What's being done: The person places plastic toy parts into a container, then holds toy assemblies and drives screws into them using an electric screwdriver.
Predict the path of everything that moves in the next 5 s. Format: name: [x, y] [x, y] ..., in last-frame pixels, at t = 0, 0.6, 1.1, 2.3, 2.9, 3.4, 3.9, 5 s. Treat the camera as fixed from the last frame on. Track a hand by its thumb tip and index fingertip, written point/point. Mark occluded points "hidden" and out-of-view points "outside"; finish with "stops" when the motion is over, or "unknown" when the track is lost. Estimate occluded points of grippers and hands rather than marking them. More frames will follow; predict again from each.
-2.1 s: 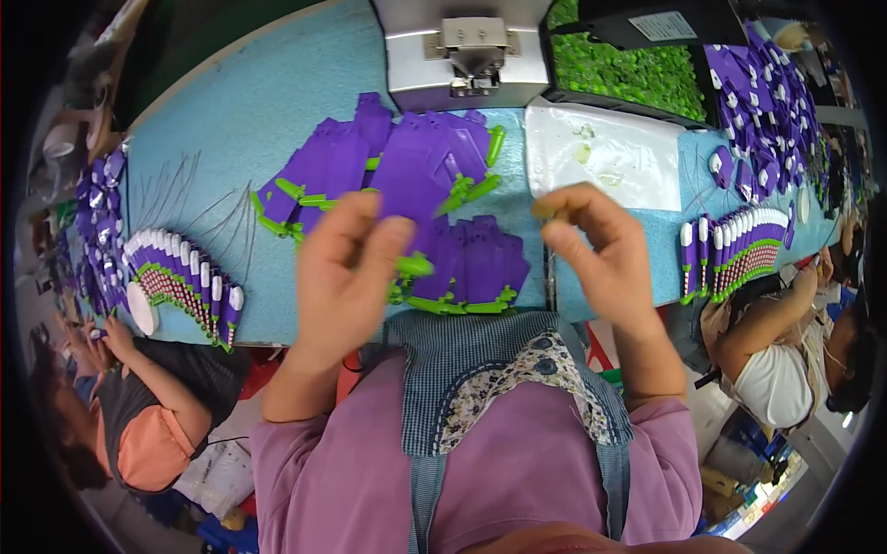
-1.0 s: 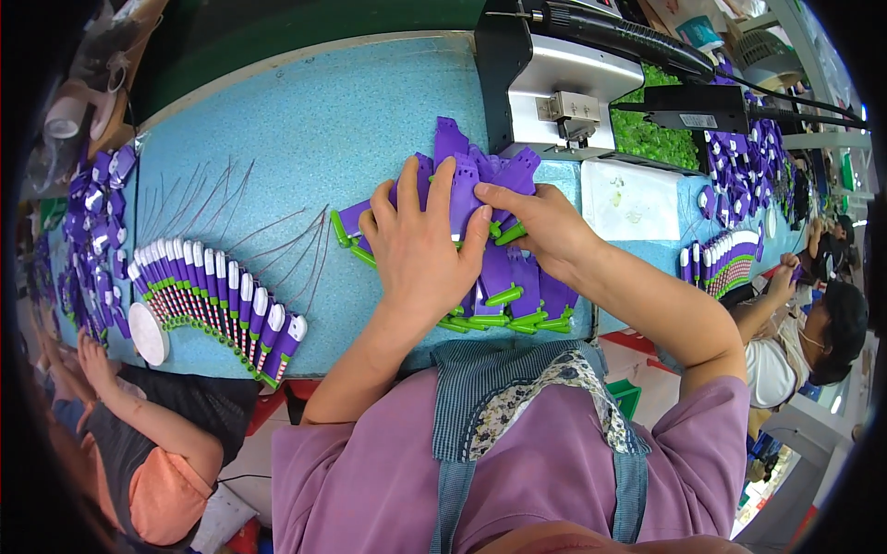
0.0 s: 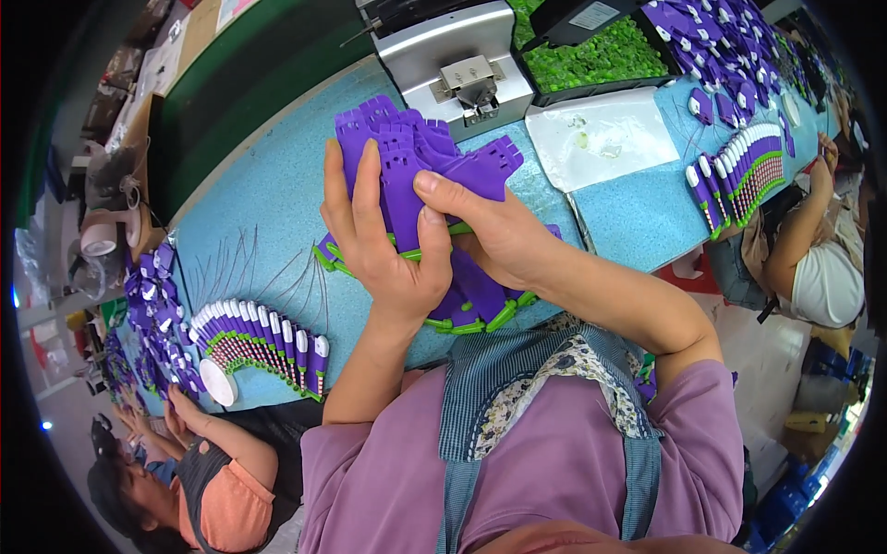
bunch of purple and green plastic parts: [423, 173] [658, 177] [742, 402] [631, 442] hidden hidden hidden hidden
bunch of purple and green plastic parts: [478, 298] [478, 298] [478, 298] [478, 298] [478, 298] [446, 282] [442, 274] [522, 297]
left hand: [431, 203]/[372, 146] [636, 204]/[679, 115] [717, 426]/[752, 418] [705, 353]/[712, 287] [447, 307]/[379, 258] [440, 262]/[375, 214] [467, 297]/[414, 241] [513, 308]/[488, 248]
right hand: [423, 178]/[396, 176] [672, 179]/[640, 157] [726, 428]/[732, 392] [635, 446]/[637, 453] [604, 309]/[603, 261] [536, 289]/[572, 241] [486, 331]/[517, 253] [507, 316]/[496, 229]

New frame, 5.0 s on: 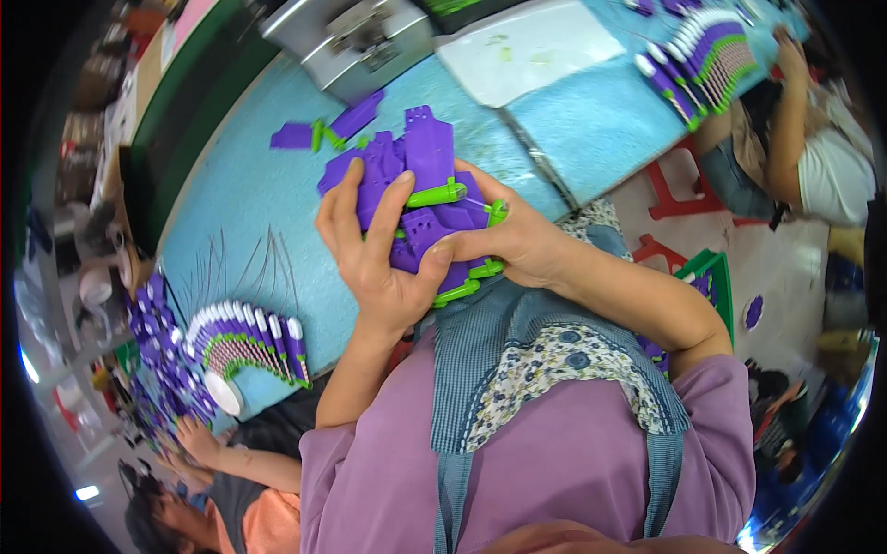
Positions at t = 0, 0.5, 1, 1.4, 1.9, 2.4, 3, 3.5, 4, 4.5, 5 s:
bunch of purple and green plastic parts: [423, 208] [745, 307] [665, 394] [668, 402] hidden hidden hidden hidden hidden hidden hidden
three purple and green plastic parts: [330, 136] [330, 136] [330, 136] [330, 136] [330, 136] [330, 136] [382, 164] [457, 132] [703, 285] [732, 275] hidden
left hand: [457, 240]/[411, 180] [723, 352]/[756, 310] [705, 383]/[741, 373] [698, 310]/[724, 269] [587, 250]/[609, 217] [361, 181]/[292, 135] [377, 205]/[368, 168] [453, 161]/[445, 122] [653, 274]/[694, 227] [632, 200]/[634, 155] [684, 102]/[675, 108]
right hand: [444, 247]/[424, 162] [715, 347]/[734, 288] [667, 400]/[672, 389] [667, 413]/[667, 402] [713, 352]/[717, 365] [453, 179]/[414, 143] [401, 157]/[374, 136] [483, 135]/[471, 108] [703, 271]/[707, 267] [715, 270]/[736, 271] [719, 62]/[725, 43]

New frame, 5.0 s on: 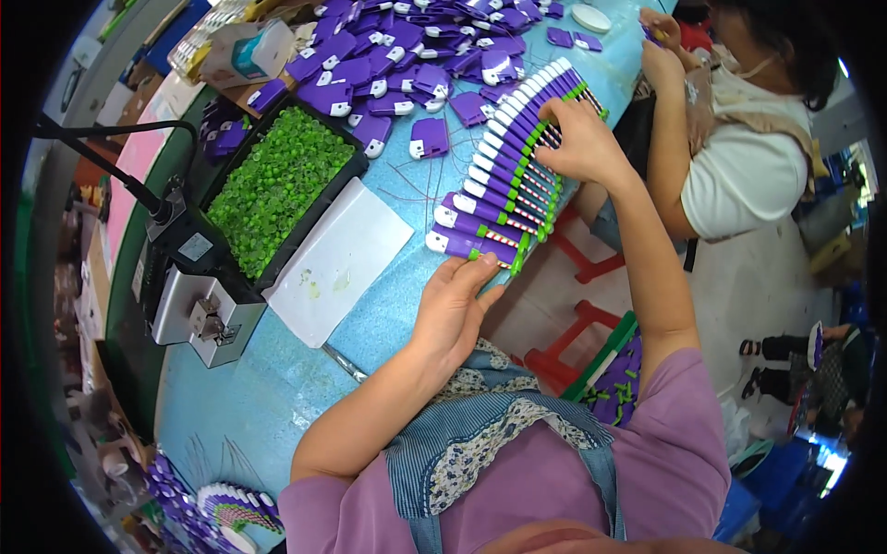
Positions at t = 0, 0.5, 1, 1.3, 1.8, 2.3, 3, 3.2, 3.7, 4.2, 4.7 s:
long row of purple toy wing assemblies: [506, 187] [500, 175] [479, 171] [474, 168] [428, 179] [163, 414] [176, 379] [175, 384] stops
small bunch of purple toy wing assemblies: [579, 86] [579, 86] [579, 86] [579, 86] [579, 86] [579, 86] [579, 86] [579, 86] [579, 86] [579, 86] [571, 102]
small bunch of purple toy wing assemblies: [559, 97] [559, 97] [559, 97] [559, 97] [559, 97] [559, 97] [559, 97] [559, 97] [559, 97] [559, 97] [544, 107]
left hand: [487, 255]/[490, 256] [510, 204]/[510, 221] [500, 197]/[461, 184] [502, 201]/[450, 191] [456, 245]/[383, 218] [188, 440]/[174, 437] [159, 393]/[192, 406] [161, 402]/[191, 428] [167, 386]/[169, 387] [536, 134]/[523, 149] [564, 123]/[545, 141]
right hand: [548, 145]/[551, 114] [540, 154]/[560, 147] [527, 167]/[541, 154] [519, 175]/[529, 159] [481, 186]/[493, 150] [164, 397]/[152, 370] [183, 395]/[193, 374] [187, 405]/[193, 383] [235, 419]/[226, 404] [588, 87]/[602, 84] [578, 118]/[573, 114]

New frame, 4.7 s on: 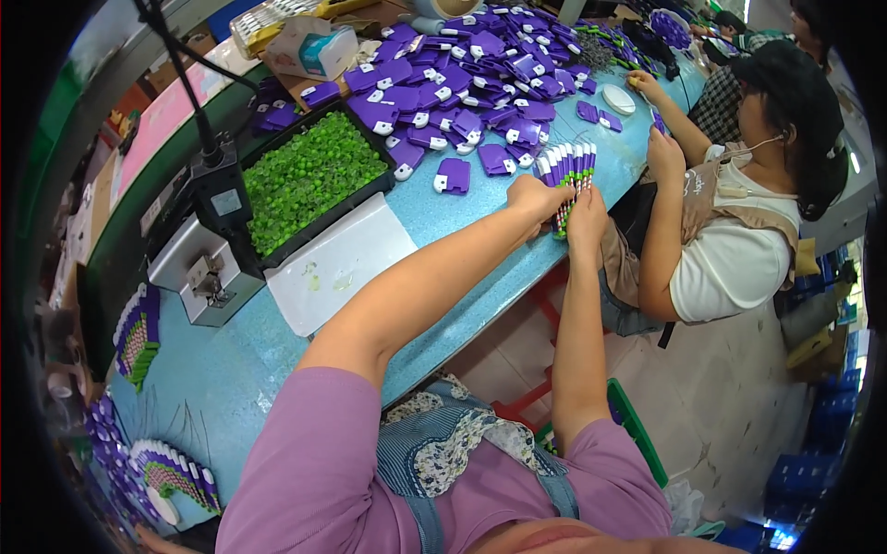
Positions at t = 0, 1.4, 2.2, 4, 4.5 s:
small bunch of purple toy wing assemblies: [582, 173] [165, 351] [164, 340] [212, 373] [220, 365]
small bunch of purple toy wing assemblies: [557, 173] [191, 368] [198, 381] stops
black electric screwdriver: [205, 186] [205, 186] [205, 186] [185, 283] [179, 254]
left hand: [572, 191]/[552, 204] [168, 363]/[164, 389] [198, 339]/[173, 343] [257, 372]/[266, 341] [261, 363]/[273, 337]
right hand: [585, 189]/[582, 185] [193, 370]/[196, 349] [170, 181]/[188, 143] [157, 295]/[139, 269] [147, 235]/[127, 240]

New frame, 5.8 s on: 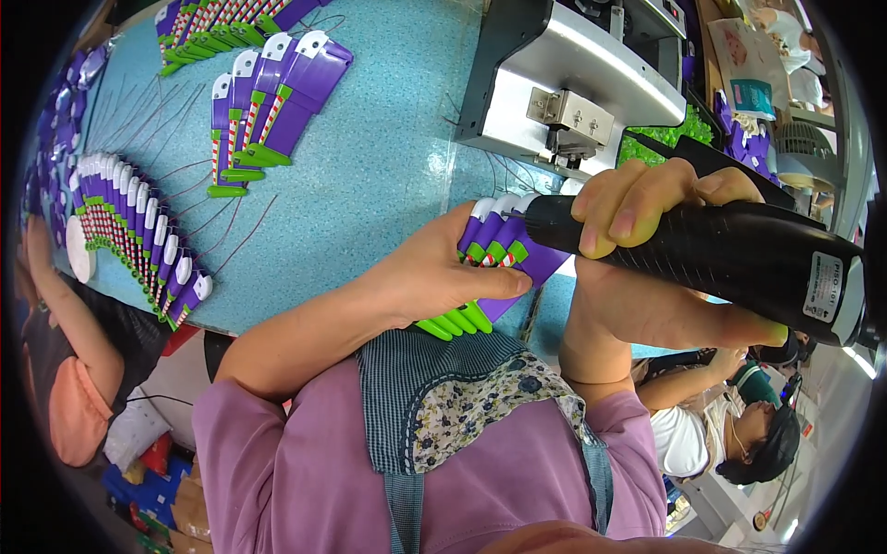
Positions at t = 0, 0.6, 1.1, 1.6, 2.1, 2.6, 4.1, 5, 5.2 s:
small bunch of purple toy wing assemblies: [496, 259] [500, 251] [499, 260] [472, 227] [474, 244] [474, 240] [467, 237] [462, 232] [462, 230]
black electric screwdriver: [693, 252] [700, 249] [678, 258] [734, 256] [730, 256] [750, 211] [704, 250] [711, 248] [690, 239]
left hand: [535, 285]/[522, 232] [537, 280]/[522, 224] [534, 287]/[521, 228] [515, 264]/[490, 224] [509, 277]/[481, 224] [510, 269]/[489, 226] [502, 272]/[486, 228] [500, 265]/[487, 224] [498, 265]/[485, 223]
right hand: [764, 367]/[726, 167] [783, 364]/[756, 159] [765, 381]/[728, 168] [792, 380]/[797, 180] [786, 392]/[787, 173] [812, 338]/[801, 132] [778, 359]/[724, 162] [787, 354]/[746, 153] [772, 341]/[683, 159]

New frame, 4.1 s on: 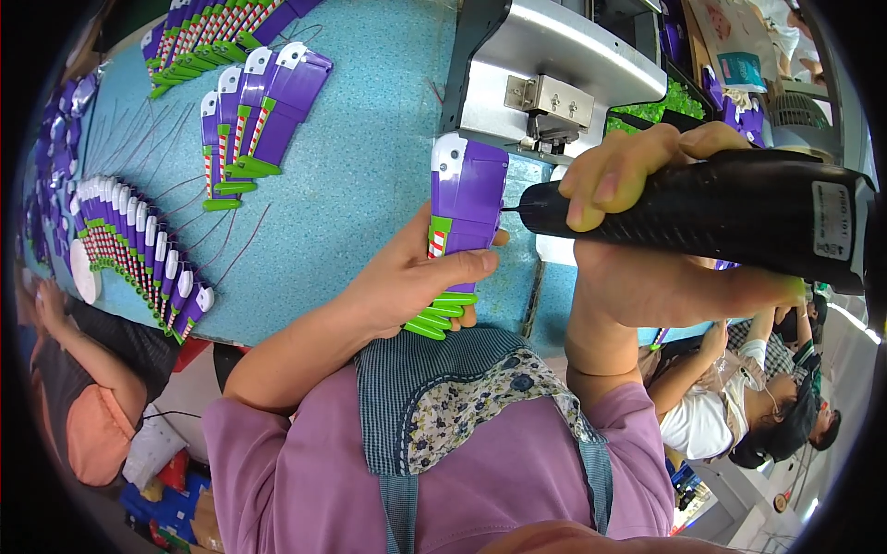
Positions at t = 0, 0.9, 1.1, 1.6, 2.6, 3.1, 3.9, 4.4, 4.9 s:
small bunch of purple toy wing assemblies: [460, 229] [455, 223] [455, 222] [439, 224] hidden hidden hidden hidden hidden
small bunch of purple toy wing assemblies: [256, 122] [256, 122] [256, 122] [256, 122] [256, 122] [260, 107] [456, 242] [472, 254] [481, 247]
black electric screwdriver: [697, 212] [704, 209] [682, 204] [696, 214] [679, 240] [674, 252] [742, 188] [711, 234] [726, 193]
left hand: [497, 260]/[480, 219] [494, 253]/[481, 214] [492, 253]/[478, 214] [479, 255]/[462, 213] outside [278, 130]/[194, 112] [478, 265]/[457, 220] [502, 277]/[483, 229] [510, 268]/[491, 219]
right hand: [789, 326]/[706, 117] [799, 320]/[727, 105] [782, 307]/[664, 121] [801, 319]/[710, 117] [727, 296]/[660, 188] [731, 322]/[676, 191] [809, 304]/[764, 100] [783, 341]/[729, 142] [810, 316]/[773, 108]

